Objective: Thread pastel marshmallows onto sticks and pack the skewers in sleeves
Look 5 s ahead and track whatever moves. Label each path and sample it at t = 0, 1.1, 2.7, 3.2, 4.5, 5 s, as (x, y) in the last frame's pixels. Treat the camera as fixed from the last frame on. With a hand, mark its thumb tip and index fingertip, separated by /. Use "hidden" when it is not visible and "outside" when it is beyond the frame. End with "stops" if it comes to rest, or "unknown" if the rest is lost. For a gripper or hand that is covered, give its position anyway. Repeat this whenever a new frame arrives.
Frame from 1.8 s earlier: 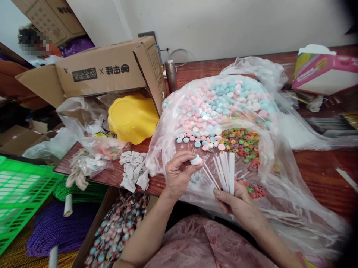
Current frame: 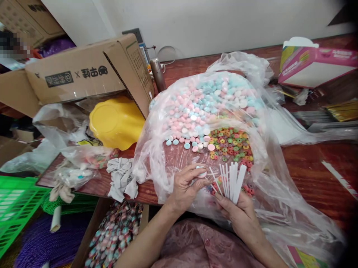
bundle of white sticks: (231, 183) (229, 176) (268, 180) (260, 184) (261, 193) (260, 180)
white skewer stick: (213, 186) (211, 171) (241, 170) (235, 174) (236, 184) (238, 169)
blue and pink marshmallow: (201, 173) (218, 179) (248, 179) (244, 181) (247, 192) (245, 177)
gummy ring candy: hidden hidden hidden (228, 164) (247, 189) (241, 173)
left hand: (208, 181)/(208, 170) (204, 164)/(204, 163) (216, 160)/(218, 161) (230, 168)/(226, 166) (259, 198)/(247, 191) (215, 159)/(219, 160)
right hand: (216, 192)/(218, 196) (222, 186)/(219, 185) (256, 188)/(256, 193) (254, 191)/(247, 195) (252, 200)/(245, 197) (253, 186)/(252, 195)

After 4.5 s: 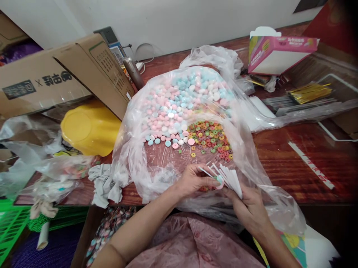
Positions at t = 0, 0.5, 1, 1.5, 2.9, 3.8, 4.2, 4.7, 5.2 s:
bundle of white sticks: (230, 180) (231, 168) (215, 174) (214, 178) (217, 171) (206, 172) (203, 174) (202, 181) (220, 175)
white skewer stick: (210, 175) (213, 160) (205, 172) (199, 174) (204, 168) (193, 173) (194, 174) (191, 178) (208, 175)
blue and pink marshmallow: (219, 181) (219, 167) (207, 174) (202, 176) (208, 172) (197, 177) (197, 177) (193, 181) (209, 176)
blue and pink marshmallow: hidden hidden hidden hidden hidden (176, 161) (176, 161) (180, 165) (202, 163)
gummy ring candy: (215, 178) (215, 164) (203, 170) (198, 175) (204, 169) (193, 173) (193, 174) (190, 177) (208, 173)
left hand: (223, 185)/(217, 180) (194, 153)/(198, 154) (195, 164)/(194, 163) (187, 168)/(186, 157) (178, 147)/(180, 148) (178, 163)/(179, 157) (179, 166)/(178, 157) (180, 171)/(183, 165) (207, 181)/(212, 174)
right hand: (223, 187)/(218, 186) (224, 174)/(225, 183) (213, 182)/(207, 180) (208, 187)/(202, 180) (212, 178)/(207, 176) (199, 182)/(207, 193) (200, 182)/(197, 183) (197, 190)/(195, 194) (213, 184)/(215, 194)

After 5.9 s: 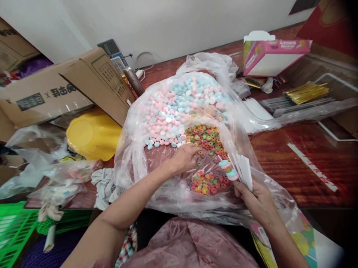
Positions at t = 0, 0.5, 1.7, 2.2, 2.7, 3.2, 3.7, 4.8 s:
bundle of white sticks: (243, 171) (239, 170) (203, 180) (208, 184) (209, 181) (212, 182) (211, 181) (205, 179)
white skewer stick: (231, 173) (228, 173) (200, 181) (201, 183) (204, 182) (203, 184) (204, 181) (199, 181)
blue and pink marshmallow: (232, 174) (229, 174) (201, 183) (202, 184) (205, 183) (204, 185) (205, 182) (200, 181)
blue and pink marshmallow: (224, 164) (221, 164) (194, 176) (194, 174) (195, 175) (194, 176) (196, 173) (193, 174)
left hand: (198, 156)/(202, 156) (201, 155)/(203, 157) (182, 166)/(183, 165) (180, 167)/(180, 166) (182, 171)/(183, 173) (181, 170)/(180, 168) (180, 172)/(179, 168) (181, 171)/(178, 160)
right hand: (234, 181)/(238, 194) (231, 180)/(236, 192) (205, 190)/(201, 187) (208, 193)/(205, 195) (209, 189)/(205, 189) (206, 190)/(209, 199) (209, 190)/(206, 189) (203, 186)/(200, 186)

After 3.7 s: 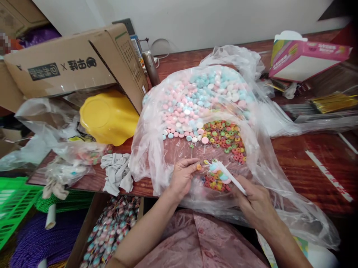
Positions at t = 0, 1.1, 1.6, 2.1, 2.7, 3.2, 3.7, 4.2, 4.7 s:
bundle of white sticks: (232, 178) (226, 175) (237, 173) (255, 173) (247, 176) (238, 174) (228, 171) (216, 168) (216, 176)
white skewer stick: (224, 177) (219, 176) (227, 176) (241, 172) (235, 175) (227, 174) (218, 172) (207, 170) (207, 176)
blue and pink marshmallow: (225, 178) (220, 176) (227, 176) (242, 173) (236, 176) (228, 174) (218, 173) (208, 171) (207, 176)
blue and pink marshmallow: (215, 168) (212, 169) (222, 170) (235, 166) (228, 168) (220, 167) (210, 166) (199, 164) (199, 167)
blue and pink marshmallow: hidden hidden hidden hidden hidden hidden (163, 136) (184, 151) (189, 154)
left hand: (203, 165)/(198, 161) (207, 164)/(202, 152) (229, 170)/(220, 167) (173, 137)/(175, 138) (175, 148)/(177, 148) (157, 138)/(159, 138) (162, 138)/(166, 136) (189, 156)/(187, 147) (193, 158)/(192, 151)
right hand: (231, 186)/(225, 185) (225, 181)/(219, 181) (232, 181)/(224, 182) (244, 180)/(238, 178) (241, 185)/(237, 182) unknown

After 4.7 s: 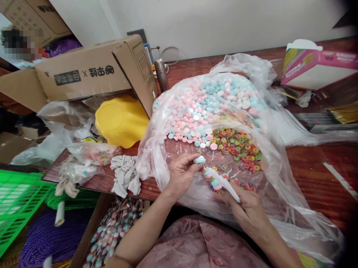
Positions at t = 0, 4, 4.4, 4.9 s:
bundle of white sticks: (226, 185) (285, 181) (248, 167) (270, 171)
white skewer stick: (216, 184) (322, 198) stops
blue and pink marshmallow: (216, 184) hidden (302, 178) (302, 178)
left hand: (203, 164)/(202, 157) (215, 169)/(215, 165) (205, 168)/(209, 167) (205, 158)/(211, 157)
right hand: (223, 192)/(214, 189) (265, 182)/(255, 173) (243, 173)/(240, 178) (256, 176)/(249, 180)

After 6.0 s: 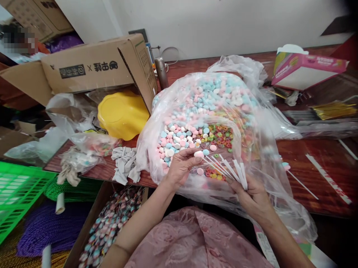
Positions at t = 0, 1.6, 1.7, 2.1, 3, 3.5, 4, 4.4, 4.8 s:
bundle of white sticks: (234, 172) (259, 166) (263, 163) (265, 167) (236, 166) (240, 159) (241, 156) (241, 170) (242, 170)
pink and white marshmallow: (199, 155) (241, 161) (244, 159) (247, 163) (222, 163) (221, 155) (225, 152) (226, 165) (225, 165)
orange gummy ring candy: hidden hidden hidden hidden (212, 152) (212, 144) (224, 148) (224, 162) (223, 162)
left hand: (204, 159)/(199, 151) (226, 143)/(228, 134) (225, 145)/(228, 139) (214, 153)/(218, 152) (212, 155)/(216, 151) (214, 145)/(213, 144) (217, 155)/(219, 150) (202, 170)/(204, 171) (201, 150)/(199, 153)
right hand: (227, 178)/(231, 187) (244, 170)/(246, 184) (247, 170)/(249, 184) (250, 173)/(254, 188) (230, 171)/(226, 175) (228, 165)/(226, 173) (231, 162)/(232, 173) (235, 175)/(237, 187) (232, 176)/(235, 188)

